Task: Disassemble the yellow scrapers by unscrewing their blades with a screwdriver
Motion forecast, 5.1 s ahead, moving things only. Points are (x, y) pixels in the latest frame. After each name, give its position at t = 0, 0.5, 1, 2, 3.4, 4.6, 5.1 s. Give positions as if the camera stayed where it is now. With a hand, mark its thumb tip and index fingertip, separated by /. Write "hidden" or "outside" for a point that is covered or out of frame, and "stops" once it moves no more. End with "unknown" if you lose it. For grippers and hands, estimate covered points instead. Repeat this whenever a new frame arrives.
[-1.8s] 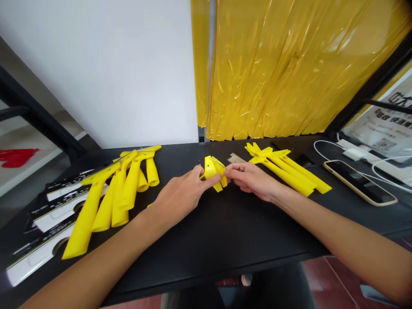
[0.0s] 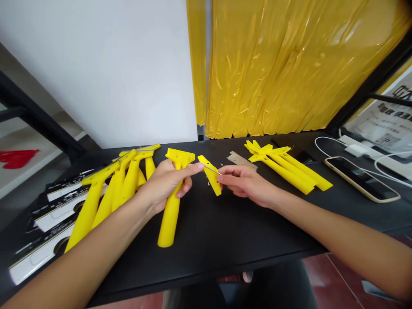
small red-handled screwdriver: (219, 173) (223, 161) (227, 176) (222, 178) (230, 153) (286, 113) (278, 116)
yellow blade clamp plate: (210, 174) (205, 172) (200, 167) (205, 173) (206, 166) (265, 111) (259, 117)
left hand: (205, 164)/(197, 178) (202, 166)/(197, 169) (196, 162)/(191, 162) (200, 170)/(198, 179) (199, 165)/(188, 169) unknown
right hand: (217, 178)/(216, 182) (227, 164)/(221, 169) (229, 177)/(225, 184) (229, 184)/(228, 185) (232, 156)/(231, 164) (279, 120)/(280, 122) (272, 122)/(272, 125)

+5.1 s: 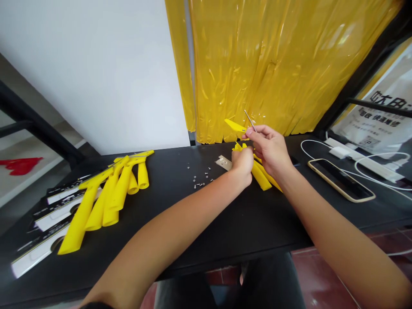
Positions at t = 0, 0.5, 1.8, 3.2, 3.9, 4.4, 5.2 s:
small red-handled screwdriver: (252, 125) (236, 140) (209, 173) (208, 176) hidden hidden hidden
yellow scraper: hidden (251, 171) (251, 171) (251, 171) (251, 171) (258, 174) (268, 177)
yellow blade clamp plate: (236, 126) (216, 139) (188, 171) (190, 175) (194, 180) (202, 158) (227, 150)
right hand: (247, 131)/(249, 133) (231, 150)/(233, 145) (212, 177)/(207, 178) (211, 179)/(205, 175) (232, 147)/(231, 150) (243, 163)/(249, 160) (248, 167)/(258, 165)

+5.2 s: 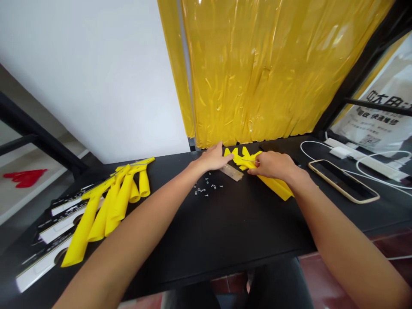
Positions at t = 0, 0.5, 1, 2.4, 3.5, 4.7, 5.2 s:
small red-handled screwdriver: hidden (231, 150) (214, 163) (207, 174) (202, 180) (221, 185) (213, 191)
yellow scraper: (269, 179) (252, 180) (259, 188) stops
yellow scraper: (123, 194) (117, 194) (153, 186) (152, 215) (164, 208) (177, 240) (179, 238)
yellow blade clamp plate: hidden hidden (171, 149) hidden (171, 169) (200, 192) (202, 193)
left hand: (232, 155)/(224, 144) (143, 176)/(135, 174) (175, 158)/(173, 160) (182, 170)/(182, 172) (181, 172)/(180, 199) (207, 194)/(207, 210) (206, 191)/(205, 217)
right hand: (249, 170)/(259, 168) (237, 152)/(235, 161) (220, 167)/(213, 166) (212, 179)/(207, 178) (208, 185)/(202, 184) (231, 156)/(224, 169) (207, 140)/(223, 168)

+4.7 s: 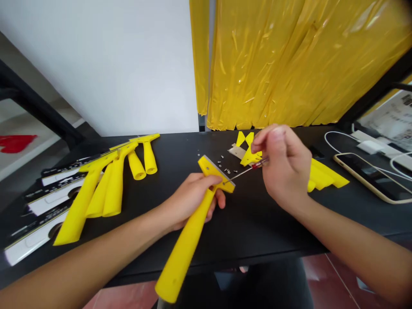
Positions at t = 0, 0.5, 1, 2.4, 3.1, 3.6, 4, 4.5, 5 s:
small red-handled screwdriver: (252, 167) (243, 174) (232, 181) (225, 159) (232, 160) (232, 160) (230, 159) (235, 158) (232, 153)
yellow scraper: (193, 227) (197, 223) (195, 224) (187, 194) (191, 199) (193, 202) (192, 199) (193, 202) (186, 194)
yellow blade clamp plate: (216, 174) (218, 176) (220, 179) (192, 152) (200, 158) (202, 161) (198, 158) (202, 161) (194, 152)
left hand: (223, 178)/(225, 196) (222, 174)/(222, 203) (234, 184)/(223, 205) (201, 155)/(207, 171) (208, 160)/(207, 172) (209, 163)/(208, 173) (206, 160)/(205, 170) (209, 162)/(209, 172) (204, 155)/(203, 164)
right hand: (275, 128)/(257, 148) (244, 103)/(257, 146) (256, 101)/(261, 160) (229, 156)/(223, 152) (232, 156)/(223, 139) (232, 160)/(223, 145) (234, 160)/(222, 142) (236, 146)/(234, 135) (237, 148)/(232, 137)

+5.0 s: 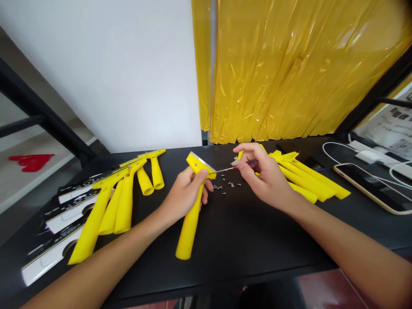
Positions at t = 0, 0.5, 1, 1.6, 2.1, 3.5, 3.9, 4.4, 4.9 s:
small red-handled screwdriver: (236, 167) (230, 166) (232, 171) (233, 172) (235, 172) (231, 166) (225, 174) (228, 171) (230, 171)
yellow scraper: (193, 208) (182, 190) (184, 203) (187, 207) (187, 210) (188, 209) (186, 212) (182, 211) (189, 169)
yellow blade clamp plate: (200, 167) (192, 151) (196, 165) (206, 173) (207, 175) (209, 172) (208, 173) (203, 172) (196, 158)
left hand: (209, 169)/(208, 178) (200, 167)/(197, 171) (207, 173)/(206, 181) (213, 177)/(212, 187) (213, 177)/(213, 188) (213, 172)/(215, 171) (212, 173)/(213, 174) (209, 174)/(206, 179) (201, 167)/(201, 162)
right hand: (240, 163)/(235, 154) (232, 159)/(243, 179) (231, 168)/(235, 177) (234, 175)/(221, 165) (233, 172)/(225, 161) (238, 168)/(234, 167) (234, 181)/(228, 180) (229, 171)/(243, 185) (231, 167)/(238, 183)

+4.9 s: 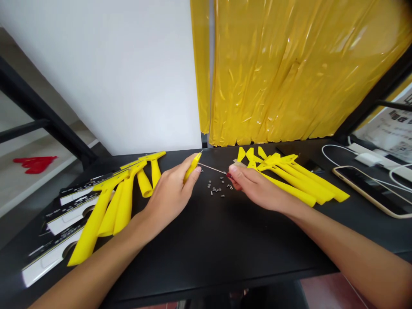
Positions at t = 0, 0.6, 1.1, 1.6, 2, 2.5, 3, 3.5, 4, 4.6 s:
small red-handled screwdriver: (228, 174) (225, 172) (233, 166) (233, 181) (231, 180) (228, 179) (230, 173) stops
yellow scraper: (188, 173) (194, 173) (182, 205) (185, 220) (185, 220) (185, 216) (184, 215) (186, 215) (186, 214) (187, 218)
yellow blade clamp plate: (194, 161) (200, 164) (206, 171) (215, 184) (215, 183) (210, 180) (210, 179) (209, 178) (211, 179) (212, 182)
left hand: (199, 170)/(200, 166) (201, 173)/(205, 168) (207, 179)/(207, 173) (216, 183)/(215, 184) (217, 185)/(216, 185) (212, 182)/(210, 181) (212, 181)/(210, 175) (211, 179)/(208, 178) (215, 181)/(211, 177) (216, 183)/(209, 183)
right hand: (229, 170)/(236, 186) (227, 170)/(234, 176) (236, 168)/(233, 162) (236, 183)/(229, 168) (235, 183)/(228, 170) (229, 183)/(223, 172) (233, 173)/(228, 163) (234, 175)/(228, 161) stops

